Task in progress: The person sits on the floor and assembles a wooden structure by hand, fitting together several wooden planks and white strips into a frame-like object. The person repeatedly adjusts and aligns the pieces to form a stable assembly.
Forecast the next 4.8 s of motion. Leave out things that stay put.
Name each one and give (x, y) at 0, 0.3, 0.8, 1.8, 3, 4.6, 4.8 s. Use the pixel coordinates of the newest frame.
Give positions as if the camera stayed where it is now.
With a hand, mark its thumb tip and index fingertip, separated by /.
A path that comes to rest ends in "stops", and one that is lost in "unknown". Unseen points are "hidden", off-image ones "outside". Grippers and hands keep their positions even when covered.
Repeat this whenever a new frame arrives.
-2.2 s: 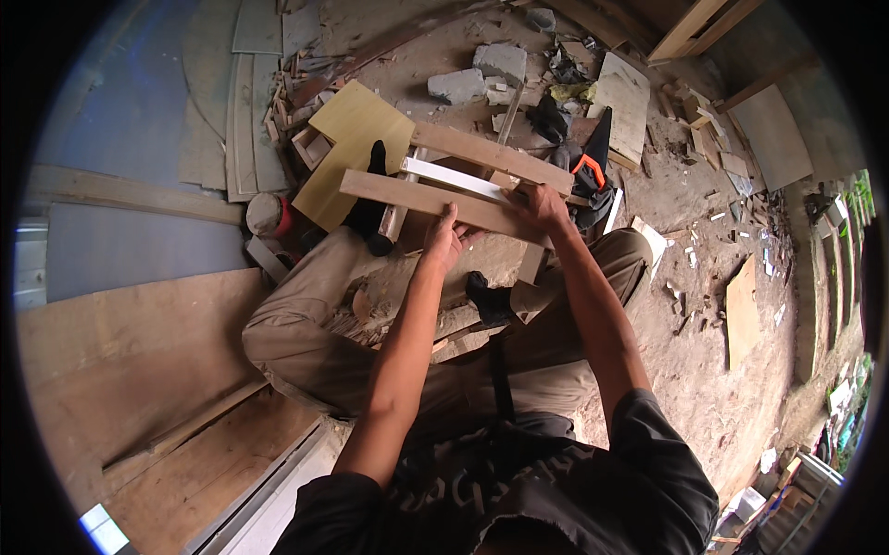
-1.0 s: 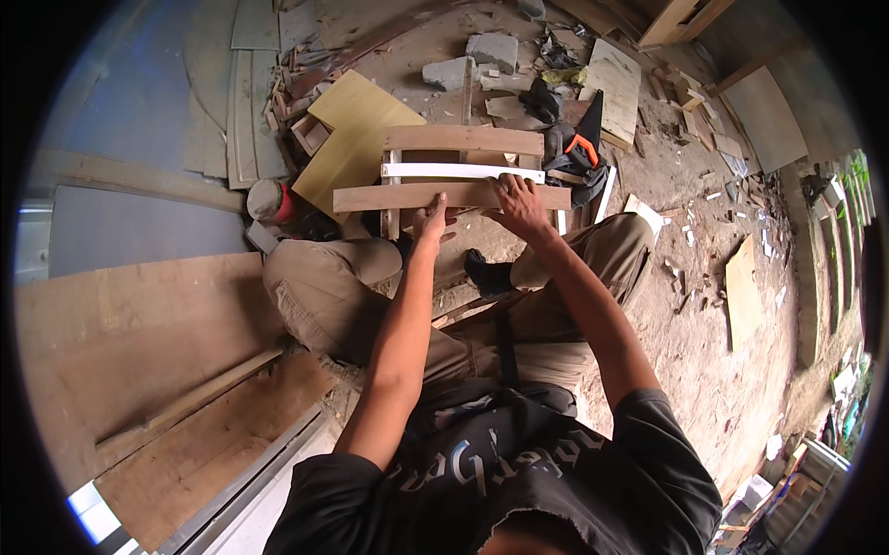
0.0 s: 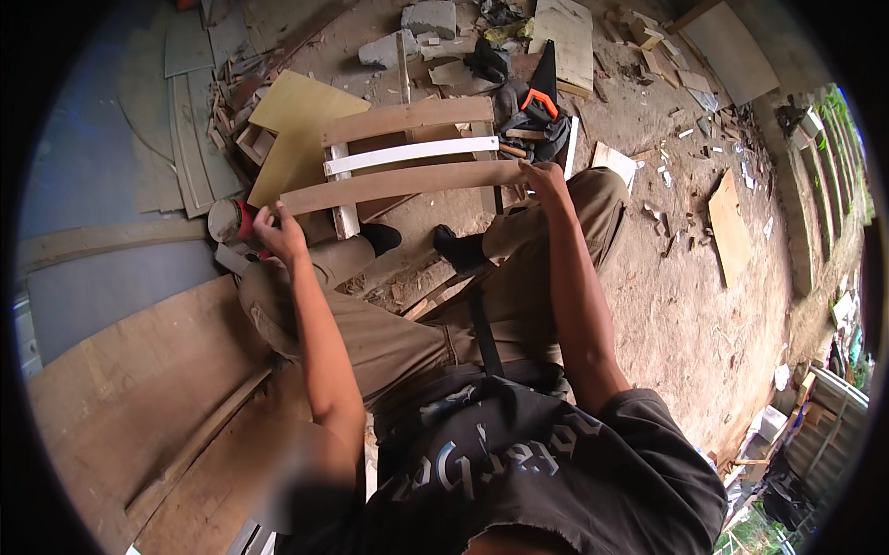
left hand: (278, 203)/(271, 210) (288, 214)/(283, 212) (316, 207)/(314, 206) (323, 206)/(328, 205) (321, 206)/(325, 205) (397, 199)/(388, 176) (401, 202)/(395, 177)
right hand: (521, 166)/(526, 175) (525, 164)/(526, 171) (535, 158)/(541, 173) (517, 160)/(534, 167) (515, 156)/(527, 166) (432, 194)/(433, 167) (425, 192)/(435, 173)

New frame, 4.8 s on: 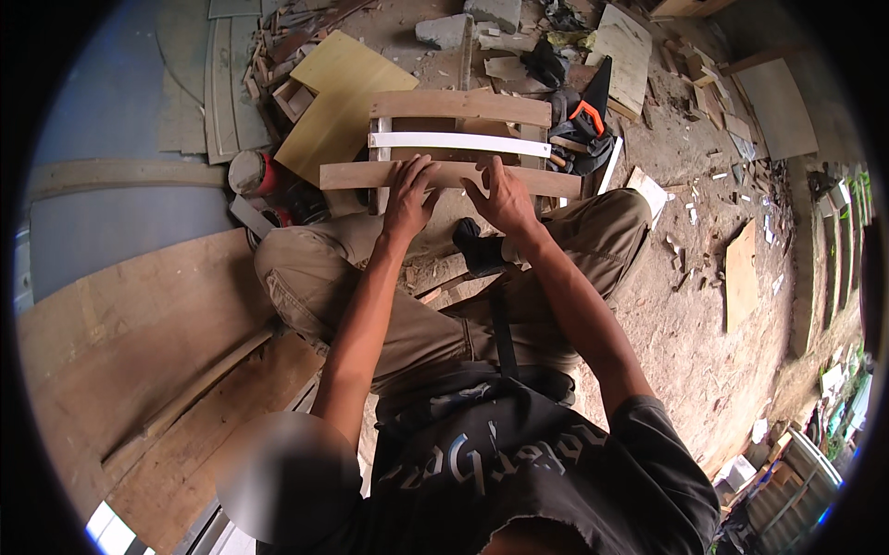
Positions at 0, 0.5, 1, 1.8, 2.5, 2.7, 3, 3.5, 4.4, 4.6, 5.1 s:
long brown wooden plank: (451, 175) (448, 175) (454, 175) (453, 178) (451, 171) (440, 156) (439, 164) (451, 153) (435, 145) (432, 144) (419, 140)
wooden frame with brown and white slats: (460, 140) (460, 140) (460, 140) (460, 144) (453, 134) (436, 122) (430, 132) (452, 117) (449, 113) (444, 112) (442, 109)
left hand: (440, 189)/(439, 163) (440, 189)/(438, 163) (452, 159)/(437, 128) (459, 145)/(444, 134) (451, 131)/(429, 131) (434, 118)/(413, 123) (426, 133)/(407, 135) (456, 112)/(432, 112) (447, 108)/(428, 109) (441, 106)/(425, 103) (299, 146)/(293, 153)
right hand: (467, 185)/(482, 168) (475, 172)/(477, 183) (513, 151)/(544, 128) (481, 156)/(501, 136) (469, 147)/(493, 121) (454, 132)/(470, 101) (446, 138)/(458, 108) (472, 121)/(489, 99) (457, 121)/(483, 112) (455, 119)/(478, 107) (525, 119)/(540, 106)

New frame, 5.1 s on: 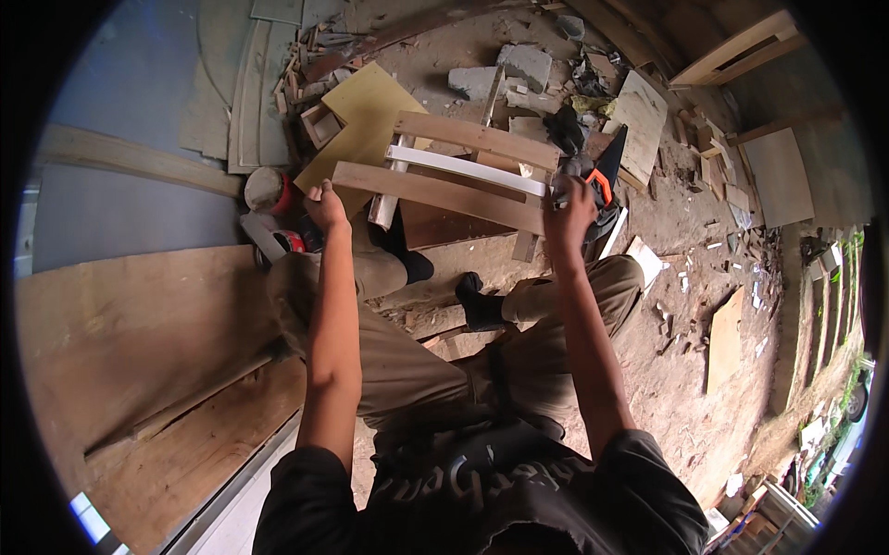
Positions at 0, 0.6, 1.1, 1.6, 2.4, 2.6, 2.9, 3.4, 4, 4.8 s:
long brown wooden plank: (447, 196) (458, 193) (469, 197) (471, 197) (473, 202) (476, 202) (479, 206) (487, 204) (484, 203) (500, 201)
left hand: (328, 176)/(319, 180) (342, 178)/(319, 168) (466, 218)/(477, 182) (468, 226)/(481, 181) (510, 208)/(504, 170) (535, 195)/(527, 159) (538, 188)/(531, 155) (543, 193)/(534, 157) stops
right hand: (550, 192)/(566, 181) (565, 219)/(561, 222) (567, 225)/(596, 222) (542, 221)/(566, 207) (559, 222)/(580, 218) (555, 219)/(574, 219) (553, 207)/(563, 213) (557, 208)/(562, 215) (575, 202)/(558, 215) (581, 230)/(583, 235)

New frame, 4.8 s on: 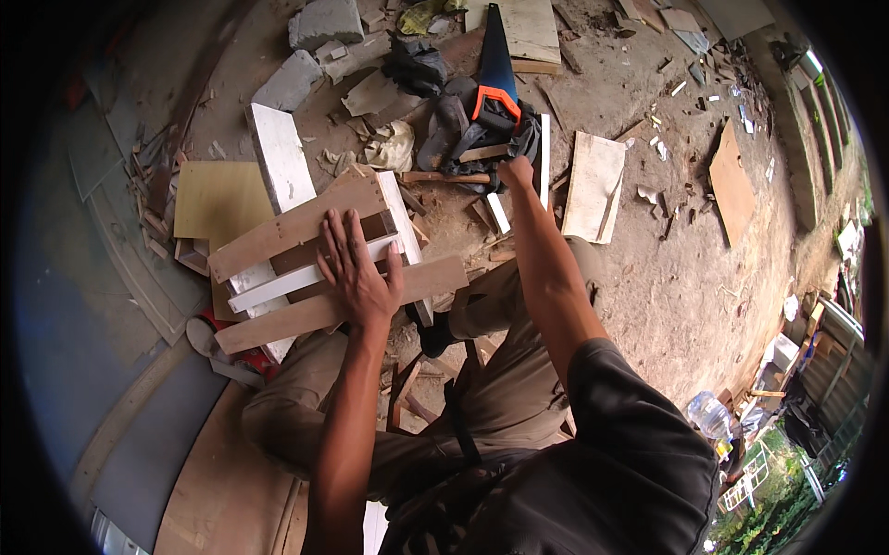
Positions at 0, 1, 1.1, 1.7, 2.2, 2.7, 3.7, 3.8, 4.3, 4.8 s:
long brown wooden plank: (343, 307) (351, 300) (352, 299) (341, 308) (326, 313) (329, 292) (327, 266) (319, 270) (301, 290) (299, 294)
long white-faced wooden strip: (545, 162) (547, 172) (541, 171) (519, 174) (472, 411) (483, 320) (474, 320) (466, 328) (442, 335) (435, 343)
left hand: (392, 245)/(351, 212) (391, 245)/(351, 212) (390, 245)/(351, 211) (393, 243)/(352, 212) (380, 251)/(336, 222) (311, 322)/(269, 319) (291, 288)/(295, 273) (283, 295)/(290, 279) (323, 288)/(327, 278) (359, 286)/(361, 271)
right hand: (500, 165)/(507, 166) (535, 186)/(549, 190) (538, 194)/(548, 197) (521, 108)/(507, 120) (476, 270)/(477, 265) (510, 207)/(504, 203) (471, 228)/(479, 204) (463, 236)/(471, 209) (444, 242)/(444, 222) (438, 245)/(438, 229)

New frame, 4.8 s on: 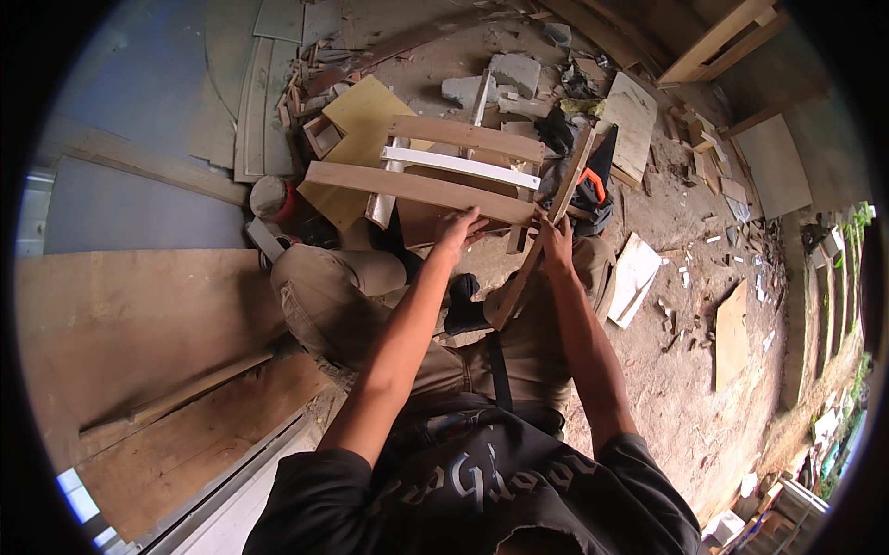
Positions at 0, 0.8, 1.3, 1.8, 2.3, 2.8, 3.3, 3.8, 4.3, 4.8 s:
long white-faced wooden strip: (549, 226) (547, 226) (544, 224) (546, 225) (550, 222) (553, 220) (550, 218) (567, 164) (464, 223) (467, 226)
left hand: (476, 209)/(475, 208) (469, 200)/(467, 201) (472, 202)/(470, 203) (471, 202)/(470, 203) (475, 197)/(474, 197) (477, 191)/(476, 192) (487, 193)/(481, 194) (435, 172)/(438, 163) (376, 211)/(395, 208) (396, 211)/(402, 211)
right hand: (542, 216)/(543, 210) (538, 210)/(543, 207) (530, 212)/(539, 208) (531, 213)/(538, 210) (536, 210)/(542, 209) (538, 212)/(544, 205) (537, 208)/(543, 208) (544, 200)/(557, 180) (471, 238)/(466, 213) (499, 242)/(504, 220)

